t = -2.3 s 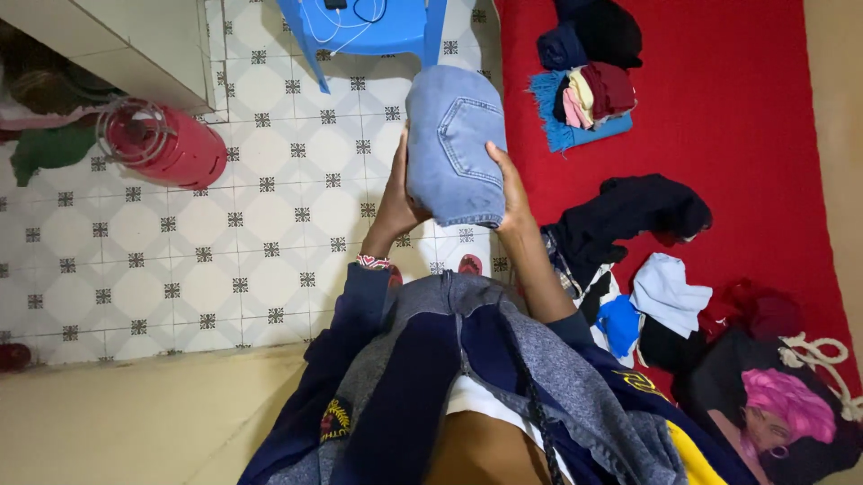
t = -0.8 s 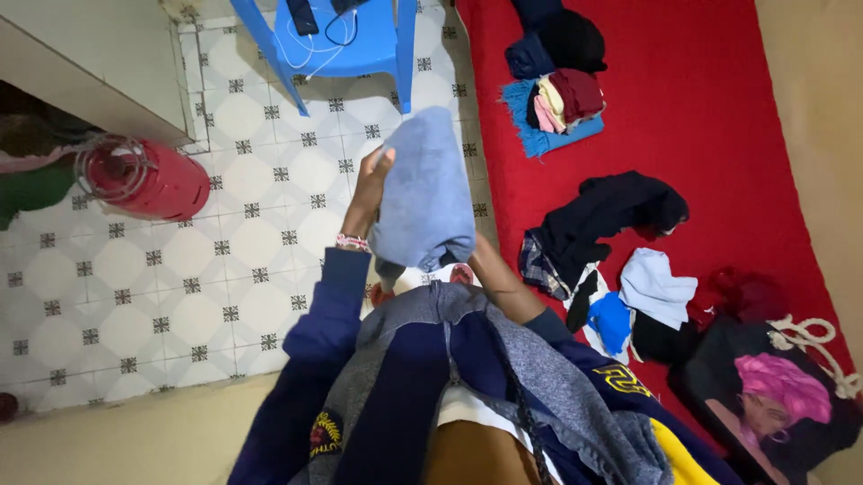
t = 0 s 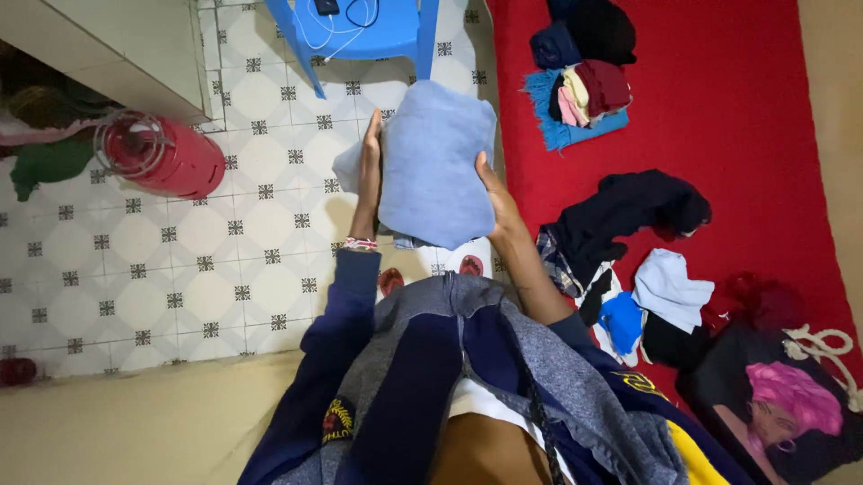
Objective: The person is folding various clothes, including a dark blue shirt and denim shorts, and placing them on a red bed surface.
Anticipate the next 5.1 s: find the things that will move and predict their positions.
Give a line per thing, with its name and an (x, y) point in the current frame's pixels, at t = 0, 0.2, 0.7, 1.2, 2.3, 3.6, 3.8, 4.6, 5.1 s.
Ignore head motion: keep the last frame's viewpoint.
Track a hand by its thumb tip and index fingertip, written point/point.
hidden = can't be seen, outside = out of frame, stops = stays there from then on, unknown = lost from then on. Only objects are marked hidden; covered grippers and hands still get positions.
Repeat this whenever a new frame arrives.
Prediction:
light blue denim shorts: (434, 164) (425, 165) (411, 177) (411, 200) (412, 179) (417, 160) (402, 162) (406, 152) (411, 169)
left hand: (374, 139)/(375, 112) (374, 143)/(377, 115) (402, 152)/(402, 123) (428, 156)/(411, 135) (359, 201)/(358, 183) (378, 203)/(356, 152) (335, 159)/(338, 129) (354, 191)/(361, 152) (359, 121)/(379, 104)
right hand: (478, 159)/(452, 158) (470, 155)/(433, 161) (449, 171)/(438, 165) (424, 181)/(420, 168) (460, 183)/(452, 171) (461, 155)/(451, 149) (457, 168)/(450, 160) (426, 194)/(438, 176) (436, 235)/(438, 228)

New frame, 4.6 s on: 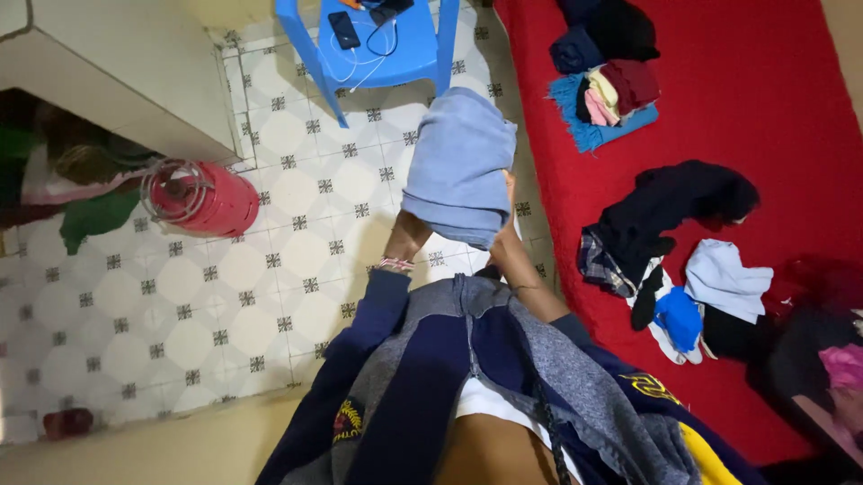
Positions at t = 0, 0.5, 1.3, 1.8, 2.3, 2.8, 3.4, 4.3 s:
light blue denim shorts: (460, 167) (462, 183) (434, 170) (526, 148) (555, 110) (549, 10) outside outside
left hand: (417, 209)/(417, 172) (417, 142)/(430, 123) (422, 162)/(432, 147) (499, 132)/(493, 132) (521, 79)/(523, 87) outside outside outside
right hand: (481, 206)/(490, 187) (488, 246)/(489, 239) (478, 174)/(480, 159) (552, 150)/(572, 124) (595, 115)/(587, 110) (631, 16)/(601, 23) outside outside

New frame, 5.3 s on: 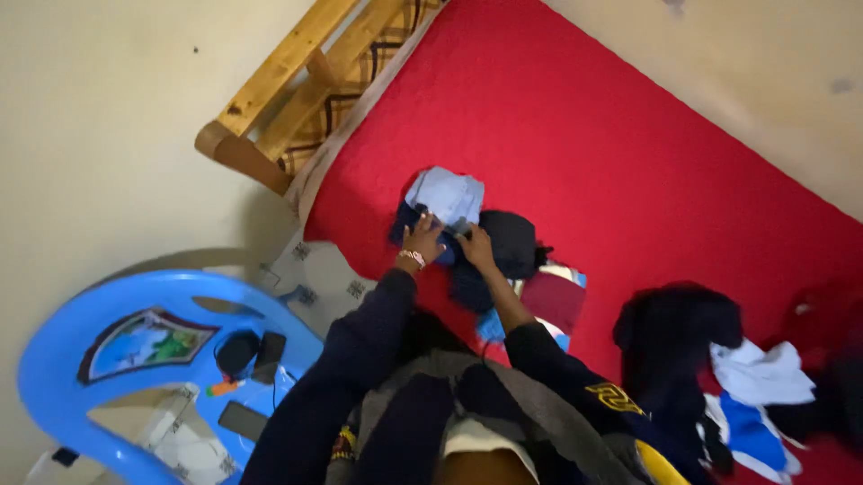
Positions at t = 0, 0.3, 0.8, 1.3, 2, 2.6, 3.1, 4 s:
left hand: (445, 253)/(443, 225) (453, 258)/(446, 233) (466, 280)/(458, 257) (528, 382)/(527, 363) outside outside/(793, 476) (829, 444)/(825, 436) (805, 394)/(806, 378)
right hand: (456, 234)/(467, 221) (459, 245)/(463, 237) (484, 267)/(480, 257) (535, 364)/(531, 353) outside outside (821, 462)/(812, 448) (801, 413)/(798, 393)

